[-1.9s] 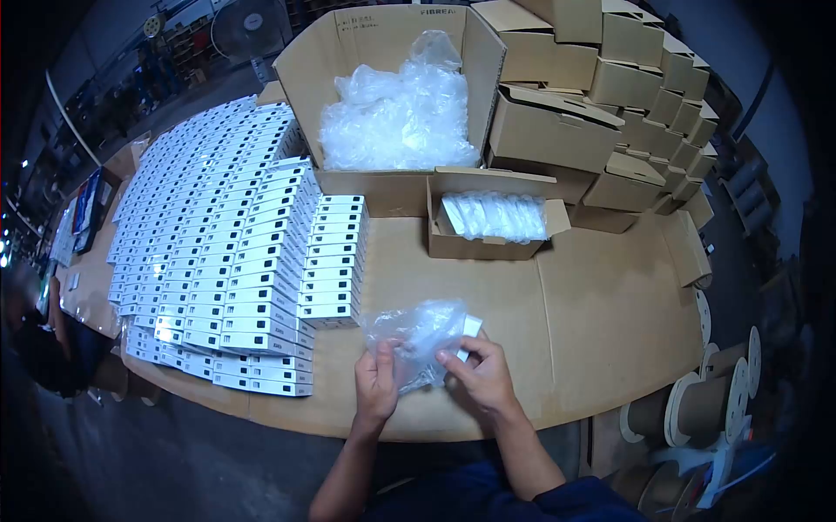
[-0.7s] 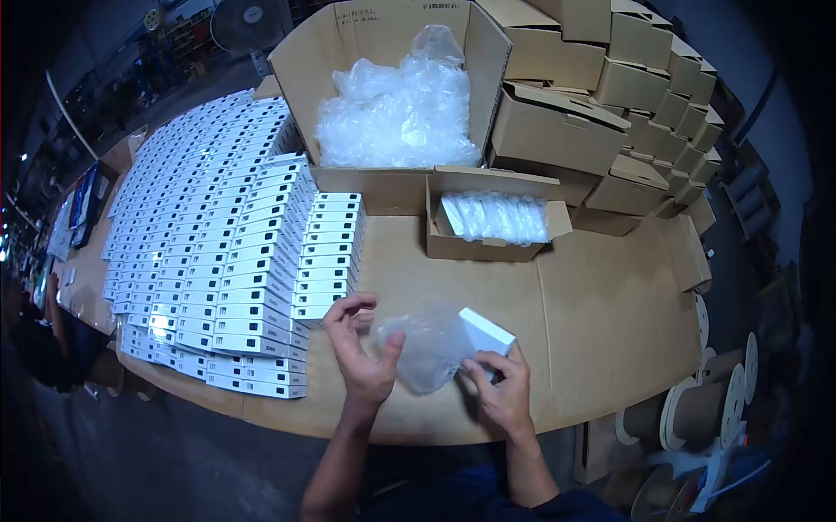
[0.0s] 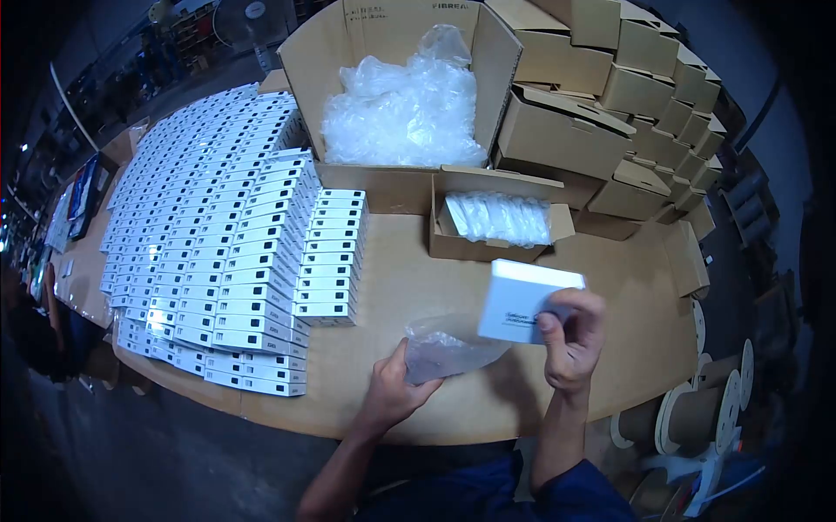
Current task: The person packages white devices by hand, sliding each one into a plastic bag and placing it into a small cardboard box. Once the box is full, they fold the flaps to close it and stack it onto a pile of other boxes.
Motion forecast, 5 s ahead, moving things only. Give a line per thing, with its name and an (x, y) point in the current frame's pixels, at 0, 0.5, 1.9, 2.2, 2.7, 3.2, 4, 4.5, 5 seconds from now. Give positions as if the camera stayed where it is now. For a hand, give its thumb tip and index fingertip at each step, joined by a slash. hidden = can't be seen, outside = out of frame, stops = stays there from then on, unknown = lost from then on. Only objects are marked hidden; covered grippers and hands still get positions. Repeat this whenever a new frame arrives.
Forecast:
white square device: (528, 301) (444, 323) (438, 353) (434, 347) (433, 345) (443, 343) (485, 223) (454, 195) (448, 200)
clear plastic bag: (451, 350) (442, 352) (438, 347) (434, 341) (429, 339) (440, 342) (485, 223) (454, 194) (448, 197)
left hand: (443, 376)/(426, 341) (445, 371)/(430, 337) (423, 345)/(430, 331) (405, 332)/(416, 332) (390, 324)/(412, 320) (435, 353)/(432, 332) (426, 280)/(431, 225) (415, 247)/(422, 199) (398, 252)/(405, 214)
right hand: (538, 319)/(543, 293) (490, 325)/(450, 305) (451, 354)/(448, 337) (484, 329)/(478, 322) (449, 354)/(447, 334) (459, 351)/(459, 327) (507, 247)/(515, 239) (463, 214)/(469, 198) (439, 224)/(448, 216)

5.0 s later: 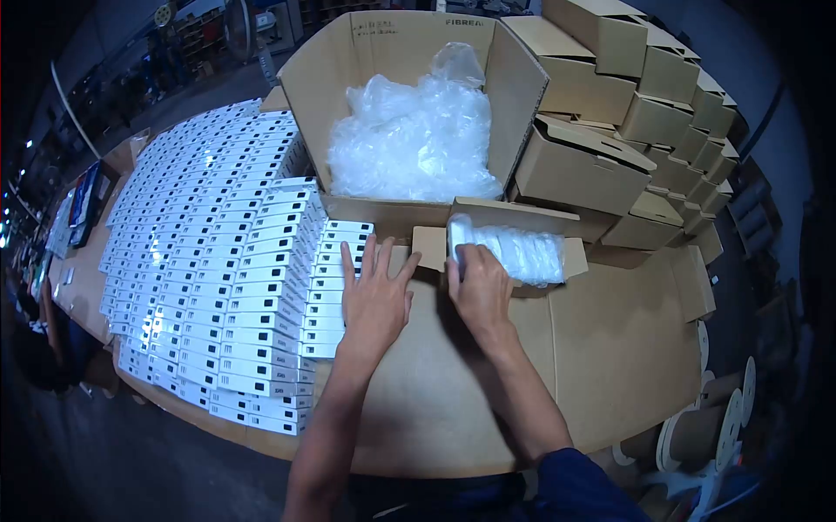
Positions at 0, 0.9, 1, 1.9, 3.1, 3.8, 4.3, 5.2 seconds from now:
white square device: (320, 350) hidden hidden (366, 385) (480, 57) (467, 249) (485, 357) (475, 374)
clear plastic bag: hidden hidden hidden hidden (423, 55) (413, 302) (418, 381) (424, 401)
left hand: (408, 292)/(417, 253) (387, 350)/(391, 315) (373, 382)/(372, 351) (366, 416)/(374, 399) (400, 48)/(394, 44) (371, 296)/(380, 287) (382, 396)/(357, 352) (418, 394)/(403, 382)
right hand: (452, 264)/(461, 255) (413, 352)/(408, 317) (390, 372)/(370, 341) (424, 384)/(409, 353) (455, 70)/(464, 48) (447, 302)/(450, 284) (460, 406)/(468, 396) (464, 410)/(464, 400)

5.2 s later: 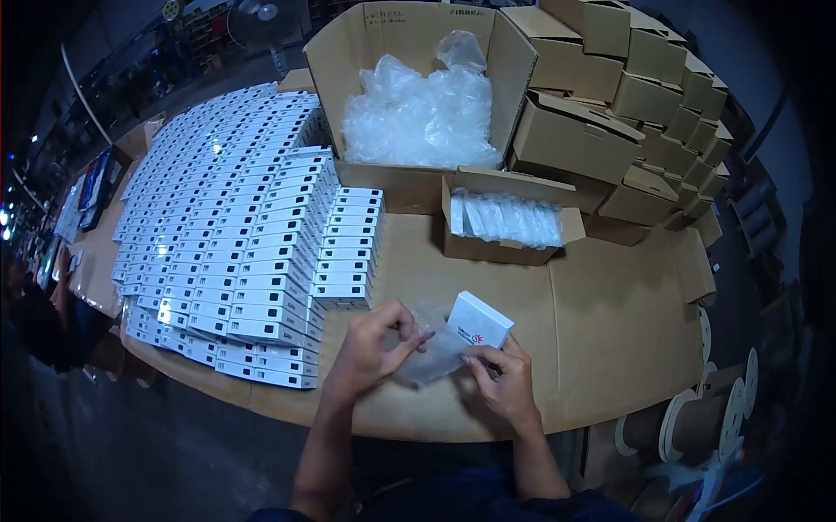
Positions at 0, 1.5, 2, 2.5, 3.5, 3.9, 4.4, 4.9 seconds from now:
white square device: (478, 326) (452, 304) (421, 317) (420, 318) (438, 342) (435, 343) (432, 346) (441, 341)
left hand: (422, 337)/(409, 324) (446, 357)/(432, 318) (397, 335)/(411, 316) (390, 333)/(404, 313) (409, 330)/(422, 320) (404, 322)/(417, 321) (393, 324)/(410, 317) (428, 345)/(437, 334)
right hand: (467, 360)/(467, 350) (494, 327)/(458, 291) (464, 330)/(476, 294) (462, 328)/(462, 319) (469, 332)/(479, 330) (468, 339)/(457, 330) (442, 351)/(445, 333) (462, 350)/(459, 325)

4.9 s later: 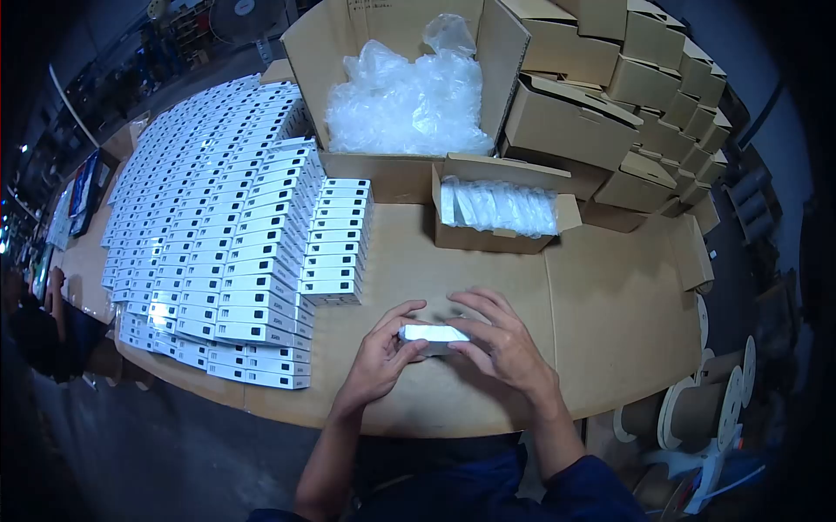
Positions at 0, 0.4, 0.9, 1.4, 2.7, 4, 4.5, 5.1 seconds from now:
white square device: (434, 337) (448, 296) (472, 184) (466, 181) hidden hidden hidden hidden
clear plastic bag: (434, 337) (448, 296) (474, 181) (469, 177) hidden hidden hidden hidden
small cardboard box: (499, 213) (499, 213) (499, 213) (499, 213) (499, 214) (489, 308) (483, 299) (480, 301)
left hand: (420, 342)/(429, 330) (431, 289)/(437, 268) (410, 222)/(433, 178) (414, 229)/(414, 191) (440, 201)/(422, 201) (439, 335)/(413, 252) (473, 341)/(444, 244) (483, 328)/(441, 239)
right hand: (455, 346)/(451, 321) (477, 308)/(473, 290) (482, 205)/(492, 186) (461, 206)/(469, 179) (566, 211)/(555, 220) (536, 337)/(548, 311) (505, 338)/(548, 262) (494, 340)/(541, 256)

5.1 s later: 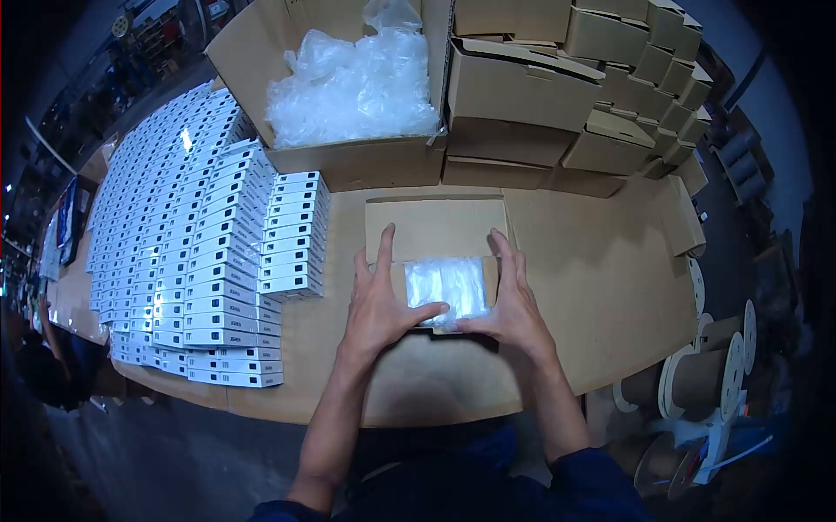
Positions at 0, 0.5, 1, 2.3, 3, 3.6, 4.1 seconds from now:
left hand: (441, 313)/(385, 225) (406, 304)/(371, 252) (405, 324)/(390, 295) (419, 330)/(435, 309) (424, 331)/(419, 326) (429, 333)/(423, 334) (434, 329)/(415, 297)
right hand: (453, 325)/(498, 232) (446, 307)/(535, 236) (493, 336)/(531, 306) (467, 335)/(467, 306) (451, 327)/(460, 324) (454, 327)/(460, 330) (455, 326)/(503, 294)

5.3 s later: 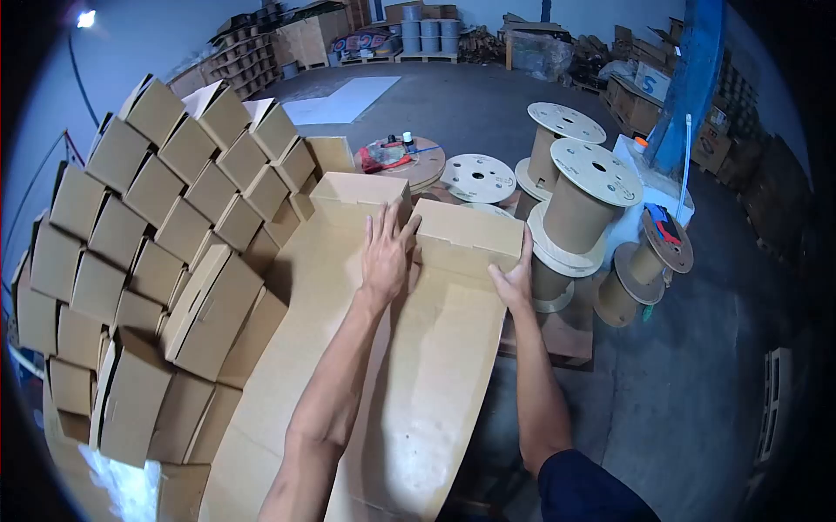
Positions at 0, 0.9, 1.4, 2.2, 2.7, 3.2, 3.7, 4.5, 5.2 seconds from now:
small cardboard box: (468, 238) (453, 216) stops
small cardboard box: (213, 313) (213, 313) (213, 313) (213, 313) (206, 309) (199, 305) (220, 316) (257, 484) (205, 517)
left hand: (415, 249)/(418, 221) (411, 230)/(410, 178) (409, 234)/(411, 179) unknown
right hand: (492, 265)/(527, 223) (485, 244)/(508, 204) (487, 240)/(507, 200) unknown

